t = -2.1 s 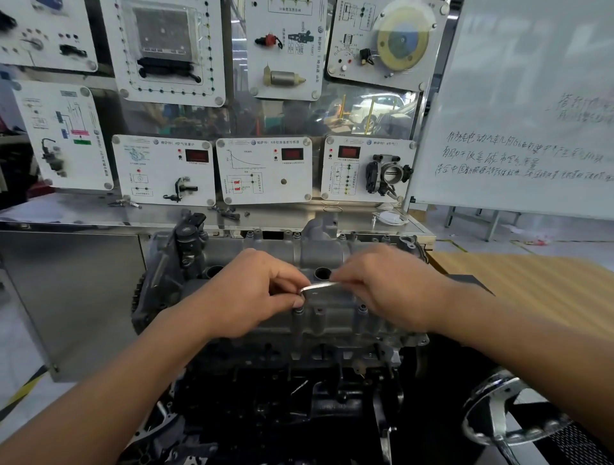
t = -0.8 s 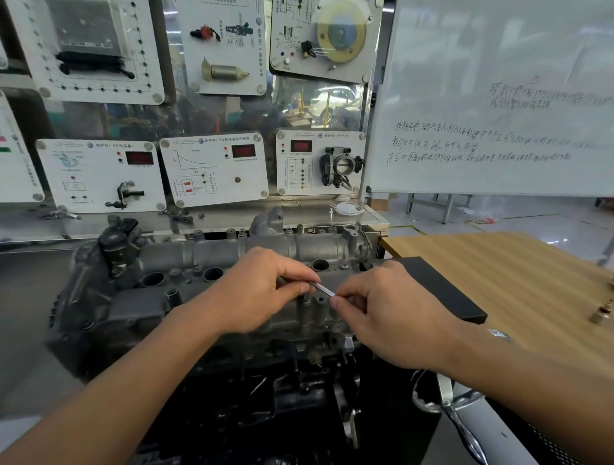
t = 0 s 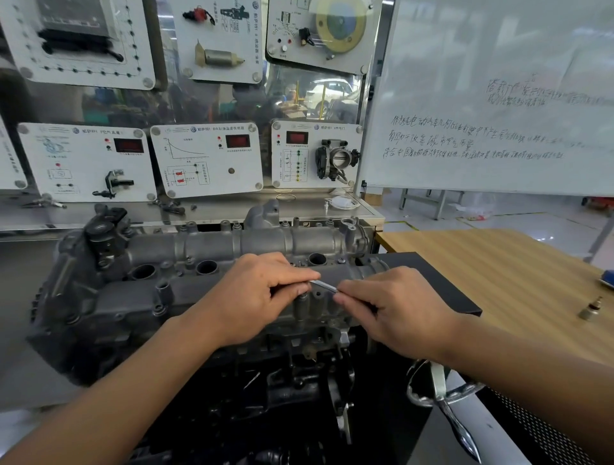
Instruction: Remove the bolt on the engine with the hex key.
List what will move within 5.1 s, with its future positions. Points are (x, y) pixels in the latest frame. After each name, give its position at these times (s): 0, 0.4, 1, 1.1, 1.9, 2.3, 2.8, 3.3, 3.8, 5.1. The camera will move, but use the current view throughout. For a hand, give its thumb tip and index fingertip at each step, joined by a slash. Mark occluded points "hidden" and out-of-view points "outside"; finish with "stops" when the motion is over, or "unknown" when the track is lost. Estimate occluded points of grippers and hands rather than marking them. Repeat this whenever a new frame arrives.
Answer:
silver L-shaped hex key: (326, 286) (311, 269) (362, 254) (381, 259) (387, 283) (363, 263) (356, 234) (349, 203) (175, 284) (153, 318)
left hand: (306, 284)/(322, 269) (308, 279)/(314, 267) (360, 265)/(372, 242) (362, 266)/(372, 252) (365, 276)/(381, 269) (365, 277)/(371, 255) (375, 273)/(379, 265) (359, 216)/(367, 193) (152, 285)/(165, 274) (146, 302)/(164, 287)
right hand: (338, 293)/(351, 306) (322, 256)/(322, 259) (368, 248)/(372, 247) (387, 262)/(391, 262) (388, 290)/(404, 300) (363, 248)/(362, 248) (367, 247)/(362, 241) (354, 204)/(348, 195) (181, 288)/(207, 299) (134, 333)/(160, 344)

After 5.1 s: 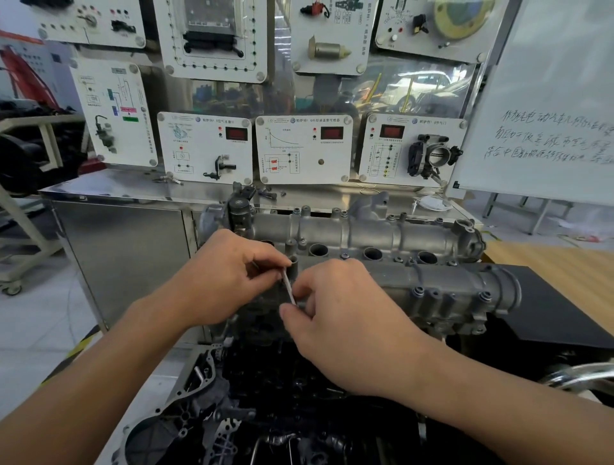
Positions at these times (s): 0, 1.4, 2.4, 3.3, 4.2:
silver L-shaped hex key: (289, 288) (259, 265) (234, 277) (278, 190) (294, 212)
left hand: (277, 273)/(293, 262) (232, 260)/(246, 254) (226, 262)/(235, 260) (278, 148)/(285, 157) (293, 182)/(305, 182)
right hand: (282, 298)/(300, 312) (268, 272)/(281, 283) (231, 290)/(252, 303) (273, 195)/(279, 209) (291, 219)/(292, 233)

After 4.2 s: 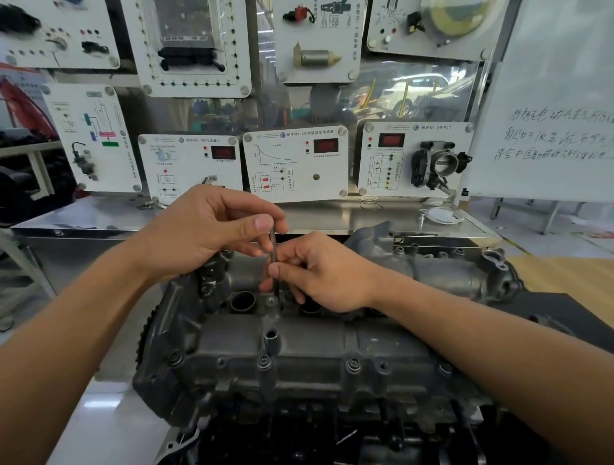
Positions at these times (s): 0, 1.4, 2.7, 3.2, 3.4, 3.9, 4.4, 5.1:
silver L-shaped hex key: (274, 259) hidden hidden hidden hidden (285, 202) (289, 227) (305, 237)
left hand: (268, 225)/(286, 222) (277, 273)/(279, 290) (279, 301)/(287, 300) (279, 299)/(280, 312) (280, 287)/(291, 291) (282, 187)/(282, 197) (284, 233)/(294, 222) (284, 234)/(291, 230)
right hand: (273, 266)/(276, 281) (250, 228)/(276, 235) (243, 257)/(273, 266) (239, 255)/(270, 272) (235, 246)/(276, 262) (260, 154)/(282, 187) (291, 230)/(318, 234) (319, 237)/(320, 241)

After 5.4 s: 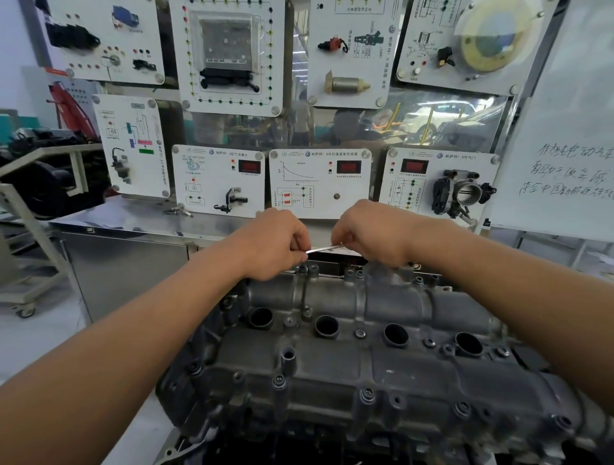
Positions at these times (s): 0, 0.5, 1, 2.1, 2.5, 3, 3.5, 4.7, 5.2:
silver L-shaped hex key: (324, 249) (316, 241) (319, 241) (384, 276) (374, 285) (394, 245) (461, 285) (430, 289) (407, 292)
left hand: (306, 255)/(309, 250) (306, 254)/(301, 262) (310, 251)/(303, 261) (365, 260)/(377, 259) (364, 261)/(372, 263) (366, 250)/(371, 249) (439, 265)/(443, 267) (417, 261)/(424, 270) (413, 257)/(429, 272)
right hand: (348, 237)/(337, 247) (333, 226)/(315, 228) (331, 233)/(322, 238) (391, 287)/(415, 299) (368, 294)/(397, 309) (429, 243)/(421, 249) (472, 301)/(484, 314) (441, 299)/(450, 321) (400, 292)/(400, 300)

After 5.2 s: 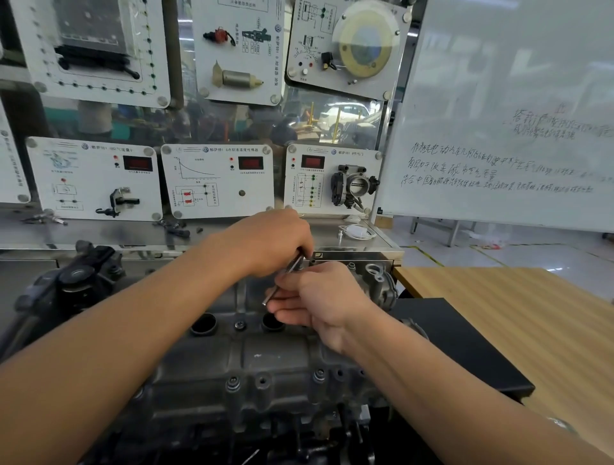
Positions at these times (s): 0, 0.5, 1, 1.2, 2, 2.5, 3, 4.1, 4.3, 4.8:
silver L-shaped hex key: (284, 278) (328, 258) (326, 250) (329, 251) (334, 238) (385, 257) (389, 267) (386, 271) (387, 264) (387, 261)
left hand: (291, 245)/(307, 257) (302, 253)/(297, 260) (303, 252)/(300, 261) (305, 250)/(300, 263) (317, 231)/(315, 240) (357, 250)/(366, 249) (362, 256)/(371, 253) (361, 256)/(366, 257) (362, 256)/(367, 256) (359, 253)/(348, 264)
right hand: (273, 279)/(271, 287) (360, 259)/(354, 265) (349, 243)/(343, 247) (351, 247)/(347, 249) (355, 248)/(349, 248) (400, 265)/(407, 275) (406, 277)/(414, 289) (403, 284)/(410, 294) (409, 274)/(415, 283) (408, 268)/(417, 276)

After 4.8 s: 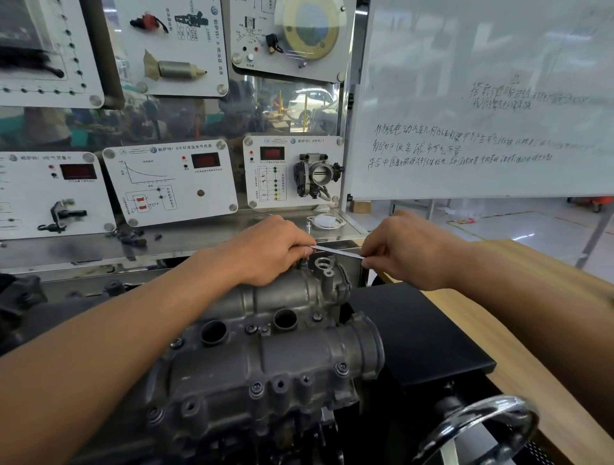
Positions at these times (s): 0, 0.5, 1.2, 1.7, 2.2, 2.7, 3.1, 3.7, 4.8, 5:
silver L-shaped hex key: (339, 252) (321, 232) (294, 231) (252, 222) (203, 212) (145, 200) (44, 197) (42, 264) (24, 277) (25, 285)
left hand: (309, 247)/(299, 260) (313, 249)/(319, 226) (305, 247)/(296, 244) (304, 248)/(313, 248) (310, 247)/(302, 260) (194, 152)/(198, 164) (45, 174)/(49, 185) (30, 259)/(32, 262) outside/(9, 293) outside/(21, 283)
right hand: (359, 258)/(370, 265) (331, 221)/(335, 226) (292, 213)/(288, 217) (304, 228)/(292, 237) (314, 237)/(300, 243) (234, 190)/(230, 208) (36, 226)/(60, 237) (53, 261)/(70, 269) (41, 268)/(61, 285) (39, 284)/(63, 301)

